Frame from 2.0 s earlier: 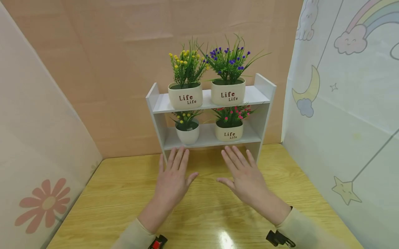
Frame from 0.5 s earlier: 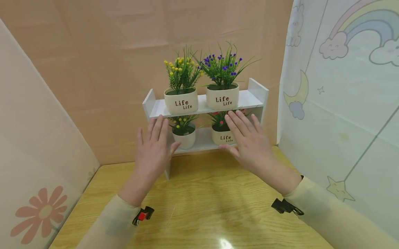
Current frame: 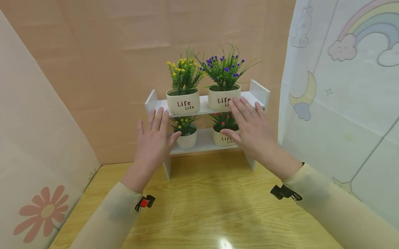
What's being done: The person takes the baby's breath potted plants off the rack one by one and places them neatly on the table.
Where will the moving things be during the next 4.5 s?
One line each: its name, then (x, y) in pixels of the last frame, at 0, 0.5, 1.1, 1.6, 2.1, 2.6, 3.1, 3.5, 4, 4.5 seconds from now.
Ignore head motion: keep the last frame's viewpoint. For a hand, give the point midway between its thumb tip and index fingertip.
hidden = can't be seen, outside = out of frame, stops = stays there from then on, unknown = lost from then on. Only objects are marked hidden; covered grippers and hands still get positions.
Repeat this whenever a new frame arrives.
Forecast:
right hand: (229, 117) (233, 104) (239, 92) (239, 87) (233, 84) (228, 88) (227, 90) (227, 89) (228, 88) (233, 85)

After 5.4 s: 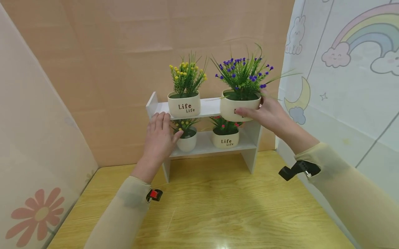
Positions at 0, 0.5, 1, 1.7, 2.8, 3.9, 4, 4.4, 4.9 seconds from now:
purple-flowered plant in a cream Life pot: (241, 92) (251, 103) (257, 119) (265, 140) (271, 164) (269, 175) stops
right hand: (246, 97) (255, 108) (259, 126) (268, 148) (274, 170) (275, 179) (276, 180) stops

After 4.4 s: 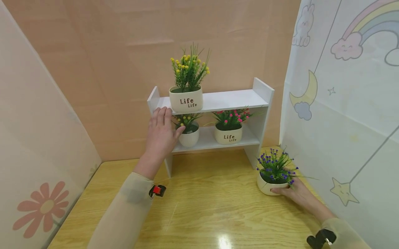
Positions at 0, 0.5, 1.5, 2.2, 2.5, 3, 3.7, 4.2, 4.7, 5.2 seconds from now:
right hand: (279, 179) (280, 179) (296, 182) (298, 165) (284, 152) (254, 129) (215, 101) (203, 91) (197, 86) (194, 86)

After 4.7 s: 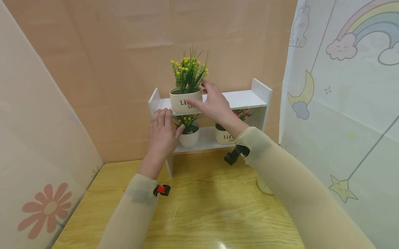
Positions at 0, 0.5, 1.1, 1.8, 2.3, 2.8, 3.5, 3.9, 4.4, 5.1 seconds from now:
yellow-flowered plant in a cream Life pot: (186, 87) (186, 87) (186, 87) (185, 86) (184, 85) (187, 84) (200, 90) (207, 98) (215, 113) (225, 137)
right hand: (197, 88) (194, 88) (193, 90) (191, 90) (191, 90) (192, 90) (204, 100) (212, 110) (222, 124) (231, 146)

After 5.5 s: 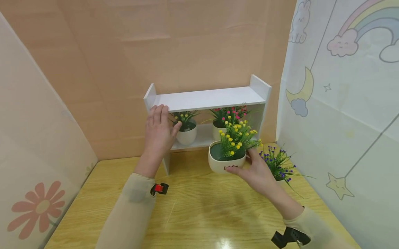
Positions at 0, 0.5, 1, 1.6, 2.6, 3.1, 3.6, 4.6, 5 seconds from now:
yellow-flowered plant in a cream Life pot: (229, 147) (230, 157) (229, 164) (228, 170) (232, 175) stops
right hand: (237, 156) (237, 164) (236, 171) (236, 178) (239, 182) (240, 183) (241, 185) (245, 183) (250, 176)

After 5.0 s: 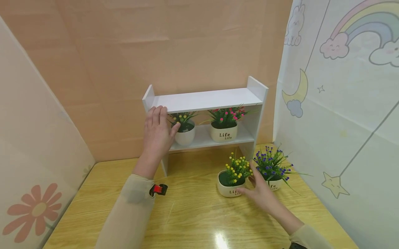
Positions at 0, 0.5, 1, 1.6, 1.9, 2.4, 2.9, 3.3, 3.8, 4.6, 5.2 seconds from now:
right hand: (248, 176) (247, 167) (240, 156) (242, 128) (247, 116) (248, 108) (247, 108) (246, 109) stops

